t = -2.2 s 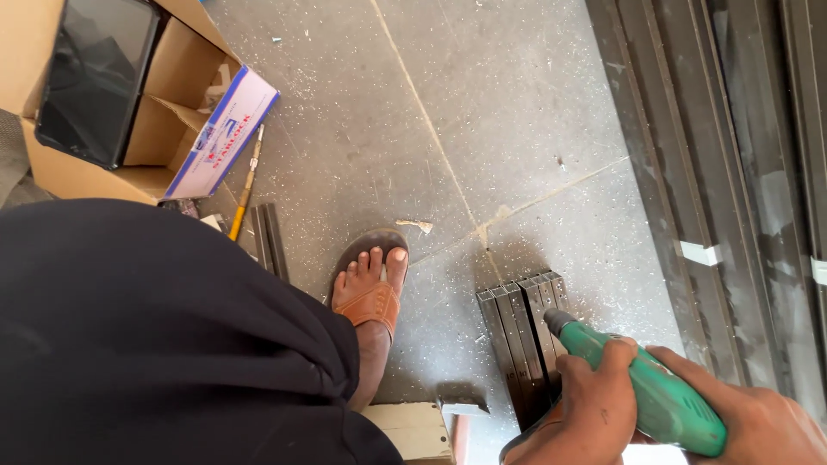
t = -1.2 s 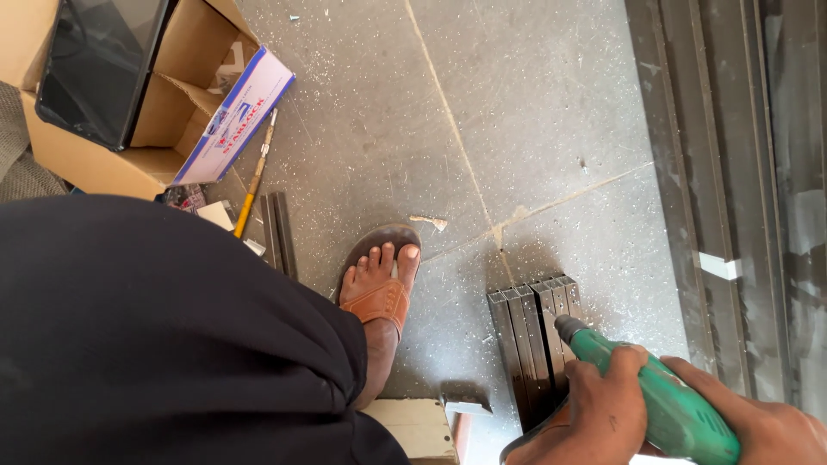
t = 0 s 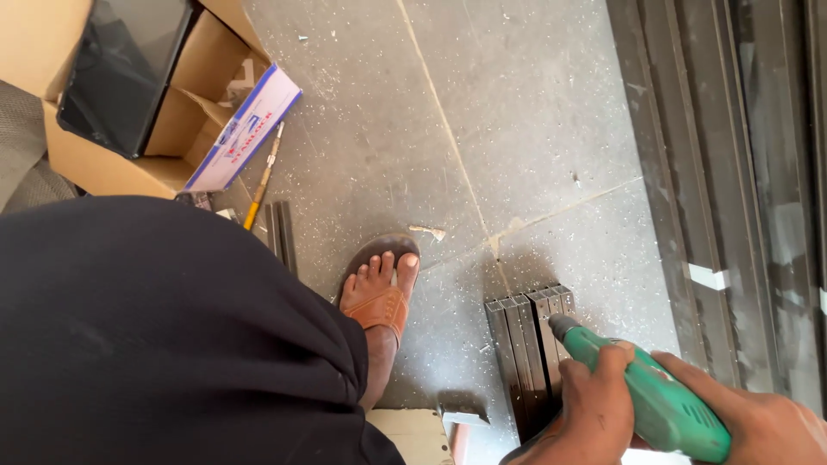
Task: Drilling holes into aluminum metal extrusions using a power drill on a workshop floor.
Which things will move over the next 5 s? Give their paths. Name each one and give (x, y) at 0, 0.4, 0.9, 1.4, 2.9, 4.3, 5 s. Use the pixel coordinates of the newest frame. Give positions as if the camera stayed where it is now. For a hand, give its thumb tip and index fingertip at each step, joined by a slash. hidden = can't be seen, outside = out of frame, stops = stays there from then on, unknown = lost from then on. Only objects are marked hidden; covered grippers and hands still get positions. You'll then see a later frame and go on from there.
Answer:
green power drill: (643, 386) (637, 385) (631, 379) (613, 358) (619, 375) (622, 376) (611, 372)
left hand: (622, 342)/(609, 357) (616, 340)/(597, 361) (612, 337)/(598, 353) (593, 325)/(595, 345) (588, 335)/(590, 343) (592, 337)/(589, 350) (580, 334)/(586, 344)
right hand: (706, 448)/(665, 351) (690, 456)/(662, 352) (695, 455)/(657, 347) (678, 417)/(626, 322) (645, 434)/(633, 334) (649, 421)/(637, 338) (685, 439)/(625, 336)

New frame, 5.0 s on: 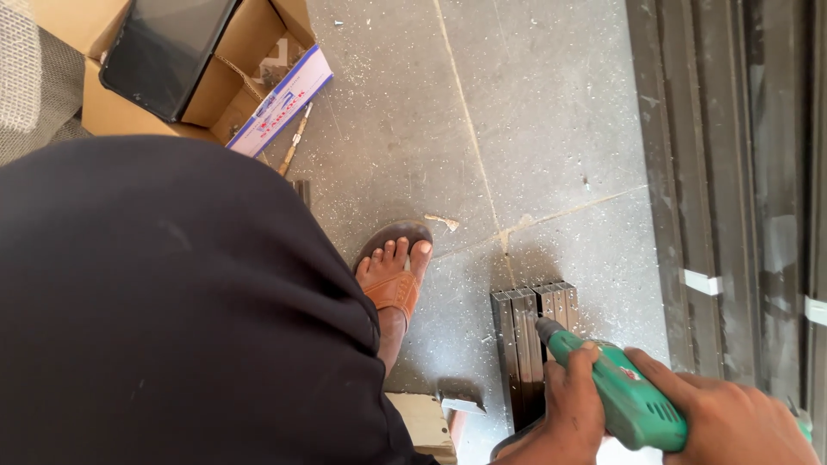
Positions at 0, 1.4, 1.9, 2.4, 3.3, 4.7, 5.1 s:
green power drill: (616, 386) outside (650, 372) (627, 367) (628, 388) (639, 366) (642, 365)
left hand: (589, 345)/(592, 359) (728, 456)/(684, 449) unknown
right hand: (688, 457)/(632, 352) outside/(775, 463) (686, 413)/(652, 334) (685, 407)/(645, 344) (679, 426)/(648, 358) (677, 410)/(648, 340) (676, 415)/(649, 338)

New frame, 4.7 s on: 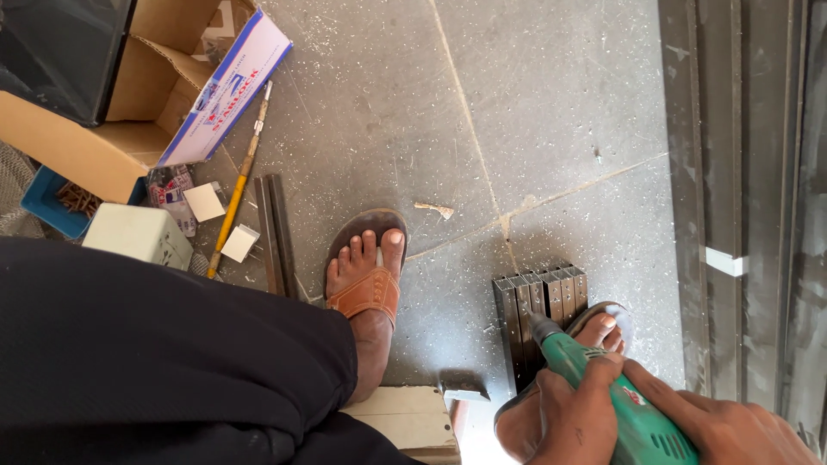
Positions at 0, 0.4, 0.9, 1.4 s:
left hand: (606, 432)/(595, 395) (611, 353)/(599, 361) (607, 349)/(594, 365) (598, 346)/(592, 360)
right hand: (656, 446)/(629, 361) (655, 453)/(629, 359) (659, 464)/(626, 352) outside/(623, 355)

